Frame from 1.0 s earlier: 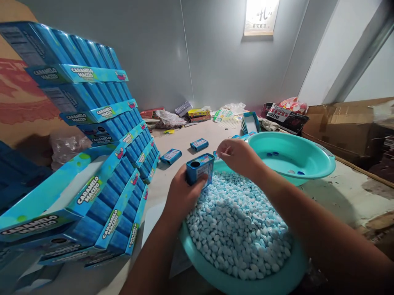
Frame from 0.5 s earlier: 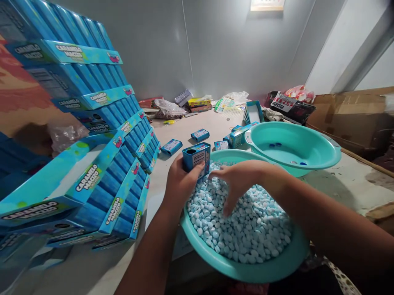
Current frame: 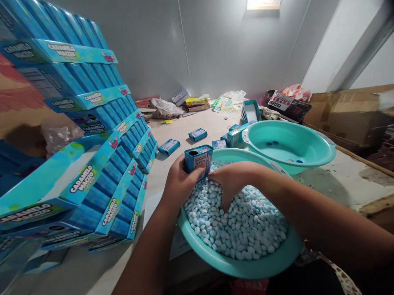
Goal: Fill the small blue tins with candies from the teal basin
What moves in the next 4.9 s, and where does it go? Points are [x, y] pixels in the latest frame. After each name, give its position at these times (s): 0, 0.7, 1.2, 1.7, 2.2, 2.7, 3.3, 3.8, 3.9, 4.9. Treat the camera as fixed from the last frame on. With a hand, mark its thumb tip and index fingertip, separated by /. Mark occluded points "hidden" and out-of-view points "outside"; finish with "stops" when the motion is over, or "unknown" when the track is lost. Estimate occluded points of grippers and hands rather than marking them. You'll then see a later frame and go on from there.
small blue candy tin: [198, 161] [202, 162] [207, 166] [208, 172] [209, 169] [210, 170] [210, 169] [211, 170] [212, 170] [209, 166]
handful of blue and white candies: hidden [219, 173] [219, 146] [213, 148] [213, 148] [212, 151] [212, 156] [212, 160] [212, 161] hidden
left hand: [205, 164]/[199, 157] [208, 167]/[203, 159] [215, 170]/[211, 163] [218, 176]/[216, 164] [218, 176]/[216, 164] [217, 175]/[216, 166] [217, 175]/[216, 164] [217, 175]/[217, 164] [218, 176]/[217, 165] [215, 169]/[209, 164]
right hand: [227, 215]/[211, 188] [220, 186]/[213, 180] [203, 152]/[210, 146] [197, 145]/[204, 144] [199, 144]/[209, 143] [201, 146]/[212, 143] [201, 148]/[216, 144] [204, 133]/[214, 149] [205, 131]/[215, 150] [213, 144]/[212, 148]

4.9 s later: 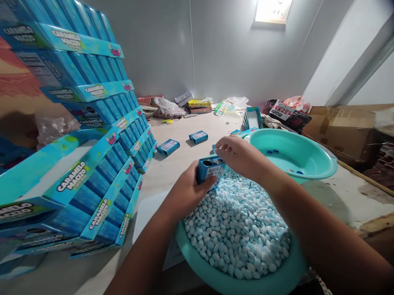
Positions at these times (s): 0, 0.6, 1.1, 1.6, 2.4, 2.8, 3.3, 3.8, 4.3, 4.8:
small blue candy tin: [210, 171] [210, 173] [208, 173] [202, 166] [203, 167] [204, 166] [211, 176] stops
handful of blue and white candies: hidden hidden hidden hidden hidden [229, 165] [225, 153] [216, 156] stops
left hand: [217, 175]/[211, 170] [218, 177]/[213, 171] [217, 176]/[213, 169] [209, 171]/[203, 162] [211, 171]/[202, 163] [211, 172]/[204, 164] [219, 184]/[217, 174] [219, 183]/[218, 174] [217, 182]/[216, 172] [218, 182]/[218, 170]
right hand: [217, 149]/[214, 153] [217, 153]/[217, 161] [215, 159]/[214, 170] unknown

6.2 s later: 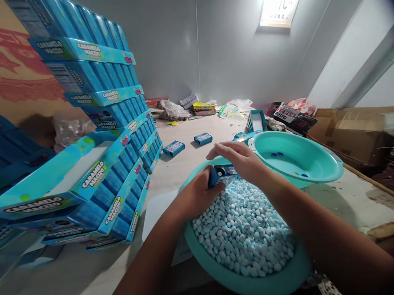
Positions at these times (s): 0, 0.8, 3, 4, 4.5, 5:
small blue candy tin: [220, 175] [219, 176] [171, 190] [164, 188] stops
small blue candy tin: [224, 151] [224, 151] [217, 151] [216, 163] [223, 187] [213, 155]
left hand: [224, 181]/[220, 174] [224, 180]/[221, 171] [166, 177]/[170, 168] [213, 176]/[193, 139] [223, 200]/[228, 179] [216, 167]/[208, 153]
right hand: [215, 144]/[211, 160] [227, 162]/[236, 170] [217, 152]/[219, 148] [217, 166]/[207, 150] [225, 186]/[223, 182] [211, 229]/[196, 214]

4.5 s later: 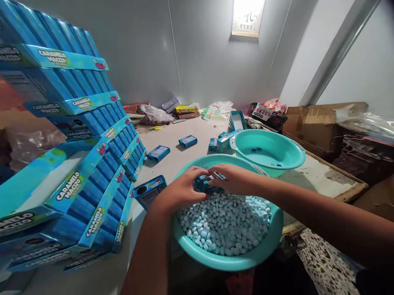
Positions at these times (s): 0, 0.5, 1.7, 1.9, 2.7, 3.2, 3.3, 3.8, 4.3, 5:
small blue candy tin: [207, 184] [196, 156] [201, 162] [202, 165] [200, 165] [192, 169] [194, 170] [199, 170] stops
handful of blue and white candies: hidden hidden hidden hidden hidden [202, 171] [203, 165] [212, 143] stops
left hand: [208, 196]/[211, 177] [198, 166]/[191, 155] [204, 167]/[200, 163] [205, 169]/[199, 162] [202, 170]/[192, 156] [196, 169]/[189, 160] [197, 169]/[190, 162] [202, 170]/[194, 161] [204, 174]/[195, 161] [203, 174]/[196, 161]
right hand: [208, 183]/[208, 180] [195, 222]/[182, 212] [212, 184]/[210, 181] unknown

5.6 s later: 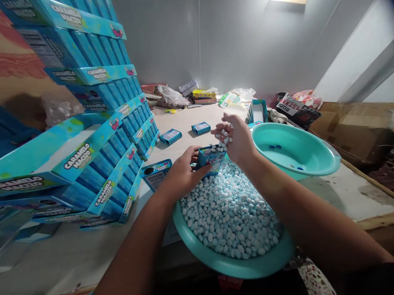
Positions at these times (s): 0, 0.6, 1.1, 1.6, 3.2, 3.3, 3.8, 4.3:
small blue candy tin: [211, 160] [211, 160] [210, 161] [210, 161] [207, 159] [207, 160] [215, 160] [225, 146]
left hand: [213, 166]/[207, 149] [213, 166]/[207, 150] [213, 166]/[207, 151] [213, 166]/[206, 152] [208, 163]/[202, 151] [208, 163]/[202, 151] [215, 166]/[209, 151] [223, 158]/[218, 139]
right hand: [223, 115]/[224, 120] [218, 113]/[215, 126] [204, 149]/[211, 139] [219, 151]/[219, 154] [221, 173]/[217, 173] [220, 179]/[218, 178] [224, 166]/[222, 171] [232, 156]/[216, 165]

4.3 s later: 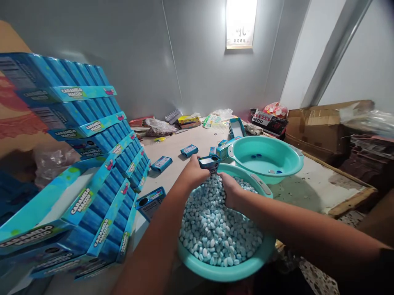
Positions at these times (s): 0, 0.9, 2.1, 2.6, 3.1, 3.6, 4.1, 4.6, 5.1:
small blue candy tin: [209, 166] [217, 178] stops
handful of blue and white candies: [217, 187] [233, 164] [226, 158] [224, 161] [221, 164] hidden hidden hidden hidden
left hand: [208, 176]/[202, 161] [214, 181]/[213, 169] [213, 185]/[216, 170] [213, 184]/[215, 171] [213, 182]/[218, 165] [211, 171]/[212, 169] [217, 172]/[220, 171] [220, 175]/[222, 169] [222, 177]/[226, 169]
right hand: [216, 173]/[204, 183] [234, 153]/[232, 154] [229, 146]/[227, 149] [226, 147]/[224, 152] [223, 151]/[221, 155] [226, 149]/[226, 156] [222, 147]/[221, 158] [224, 149]/[218, 159] [223, 158]/[224, 166]

